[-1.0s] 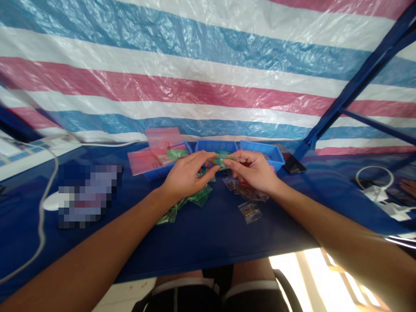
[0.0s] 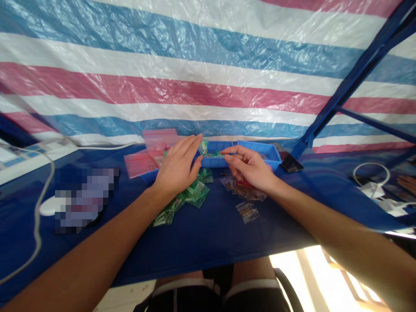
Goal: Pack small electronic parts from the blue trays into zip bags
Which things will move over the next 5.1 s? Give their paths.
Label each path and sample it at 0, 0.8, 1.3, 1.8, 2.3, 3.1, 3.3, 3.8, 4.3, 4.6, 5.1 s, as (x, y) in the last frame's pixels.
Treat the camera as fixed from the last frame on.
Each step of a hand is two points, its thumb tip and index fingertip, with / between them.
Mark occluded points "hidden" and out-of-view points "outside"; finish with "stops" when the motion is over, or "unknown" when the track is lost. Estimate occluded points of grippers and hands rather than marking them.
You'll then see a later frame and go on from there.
small green zip bag: (203, 148) (212, 154) hidden hidden hidden hidden hidden hidden hidden hidden hidden
small green zip bag: (166, 153) (200, 154) (221, 154) (221, 159) (222, 162) (222, 156) (223, 161) (219, 160) (224, 158) (217, 162) (218, 160)
left hand: (202, 158)/(206, 137) (196, 153)/(190, 150) (217, 171)/(224, 149) (223, 178)/(226, 151) (217, 170)/(221, 162) (212, 163)/(214, 145) (220, 174)/(220, 154) (213, 165)/(217, 154) (221, 176)/(223, 157) (221, 177)/(222, 149) (215, 171)/(218, 147)
right hand: (226, 157)/(222, 155) (226, 156)/(223, 157) (215, 189)/(211, 176) (224, 161)/(229, 161) (227, 161)/(224, 164) (230, 151)/(233, 161) (227, 156)/(229, 162) (224, 163)/(225, 153) (226, 157)/(230, 154) (225, 166)/(223, 158) (224, 169)/(222, 156)

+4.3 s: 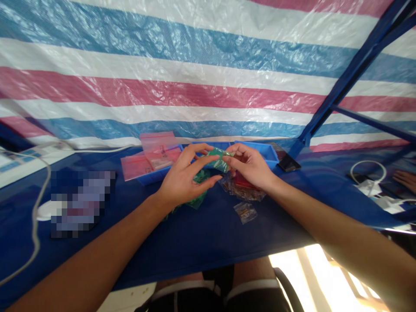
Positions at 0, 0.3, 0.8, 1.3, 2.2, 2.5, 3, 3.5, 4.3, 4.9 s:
left hand: (218, 177)/(219, 158) (218, 179)/(218, 151) (212, 172)/(214, 149) (214, 173)/(219, 161) (216, 184)/(221, 186) (216, 185)/(219, 185) (214, 183)/(221, 183) (211, 181)/(222, 170) (215, 172)/(215, 157) (215, 172)/(222, 157)
right hand: (223, 159)/(227, 155) (221, 167)/(219, 160) (220, 170)/(219, 157) (231, 153)/(224, 149) (226, 160)/(223, 160) (225, 160)/(223, 160) (225, 160)/(223, 161) (225, 160)/(223, 162) (221, 171)/(215, 165) (224, 165)/(220, 166)

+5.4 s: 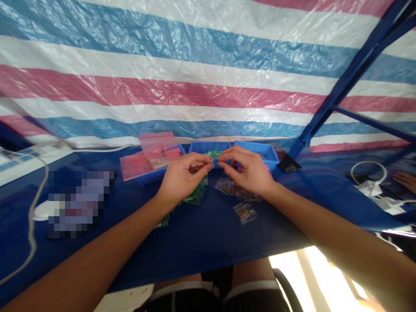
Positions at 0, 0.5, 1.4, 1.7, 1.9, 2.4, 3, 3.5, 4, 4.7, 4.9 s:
left hand: (215, 167)/(213, 162) (209, 169)/(214, 171) (216, 170)/(214, 154) (214, 170)/(214, 153) (214, 169)/(219, 158) (217, 170)/(220, 164) (216, 171)/(216, 164) (212, 173)/(216, 166) (213, 171)/(215, 164) (212, 167)/(215, 160) (213, 169)/(216, 153)
right hand: (222, 165)/(218, 164) (221, 167)/(214, 162) (224, 170)/(213, 159) (222, 167)/(217, 167) (221, 167)/(217, 169) (221, 169)/(218, 169) (221, 169)/(212, 170) (221, 172)/(214, 174) (219, 169)/(217, 168) (217, 171)/(214, 174) (219, 169)/(216, 172)

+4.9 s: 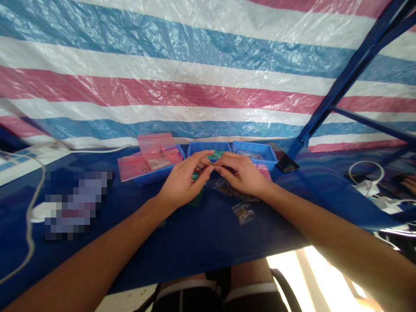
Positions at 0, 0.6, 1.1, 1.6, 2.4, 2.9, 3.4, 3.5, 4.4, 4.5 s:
tiny electronic part: (214, 166) (244, 139) (244, 140) (252, 129) (261, 119) (262, 119) (259, 121) (257, 125) hidden hidden
left hand: (211, 170)/(214, 153) (218, 191)/(223, 182) (212, 184)/(220, 185) (216, 185)/(221, 182) (199, 164)/(202, 156) (198, 163)/(199, 156) (199, 164)/(199, 158) (199, 164)/(200, 158) (199, 162)/(203, 158) (200, 163)/(204, 160)
right hand: (217, 169)/(214, 173) (247, 137)/(246, 146) (245, 140)/(247, 148) (252, 133)/(252, 141) (264, 125)/(258, 131) (265, 125)/(259, 131) (261, 127)/(259, 135) (257, 131)/(261, 142) (208, 206)/(198, 200) (210, 202)/(194, 199)

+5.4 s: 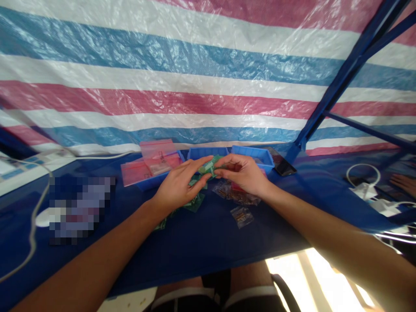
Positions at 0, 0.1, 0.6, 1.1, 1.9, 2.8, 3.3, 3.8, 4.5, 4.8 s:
small green zip bag: (208, 166) (209, 167) (212, 168) (214, 174) (217, 174) (212, 167) (215, 170) (212, 170) (207, 180) (208, 178)
left hand: (208, 177)/(211, 159) (211, 179)/(212, 160) (206, 176)/(210, 168) (205, 175)/(214, 170) (212, 181)/(218, 171) (208, 176)/(210, 169) (216, 186)/(215, 162) (209, 177)/(211, 167) (217, 190)/(216, 170) (214, 184)/(215, 167)
right hand: (217, 174)/(217, 167) (217, 173)/(216, 166) (216, 174)/(214, 171) (218, 168)/(221, 172) (220, 165)/(216, 163) (222, 159)/(215, 169) (218, 168)/(216, 160) (222, 161)/(212, 171) (216, 171)/(212, 163) (217, 168)/(211, 163)

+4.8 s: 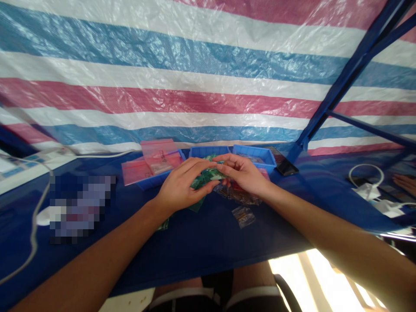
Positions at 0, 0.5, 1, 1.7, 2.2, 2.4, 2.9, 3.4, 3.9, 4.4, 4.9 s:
small green zip bag: (209, 177) (212, 165) (212, 172) (211, 165) (210, 166) (211, 173) (210, 174) (210, 175) (210, 177) (209, 170) (213, 171)
left hand: (216, 183)/(217, 166) (209, 175)/(213, 160) (213, 180)/(219, 165) (209, 172)/(209, 160) (210, 173)/(212, 155) (215, 181)/(219, 162) (213, 180)/(220, 164) (215, 183)/(220, 165) (216, 186)/(219, 167) (213, 178)/(213, 160) (210, 176)/(213, 155)
right hand: (219, 167)/(212, 162) (216, 172)/(221, 175) (221, 165)/(229, 176) (218, 171)/(219, 175) (219, 166)/(225, 177) (220, 164)/(226, 176) (219, 166)/(225, 177) (219, 166)/(225, 176) (217, 169)/(226, 182) (218, 166)/(218, 165) (215, 178)/(216, 173)

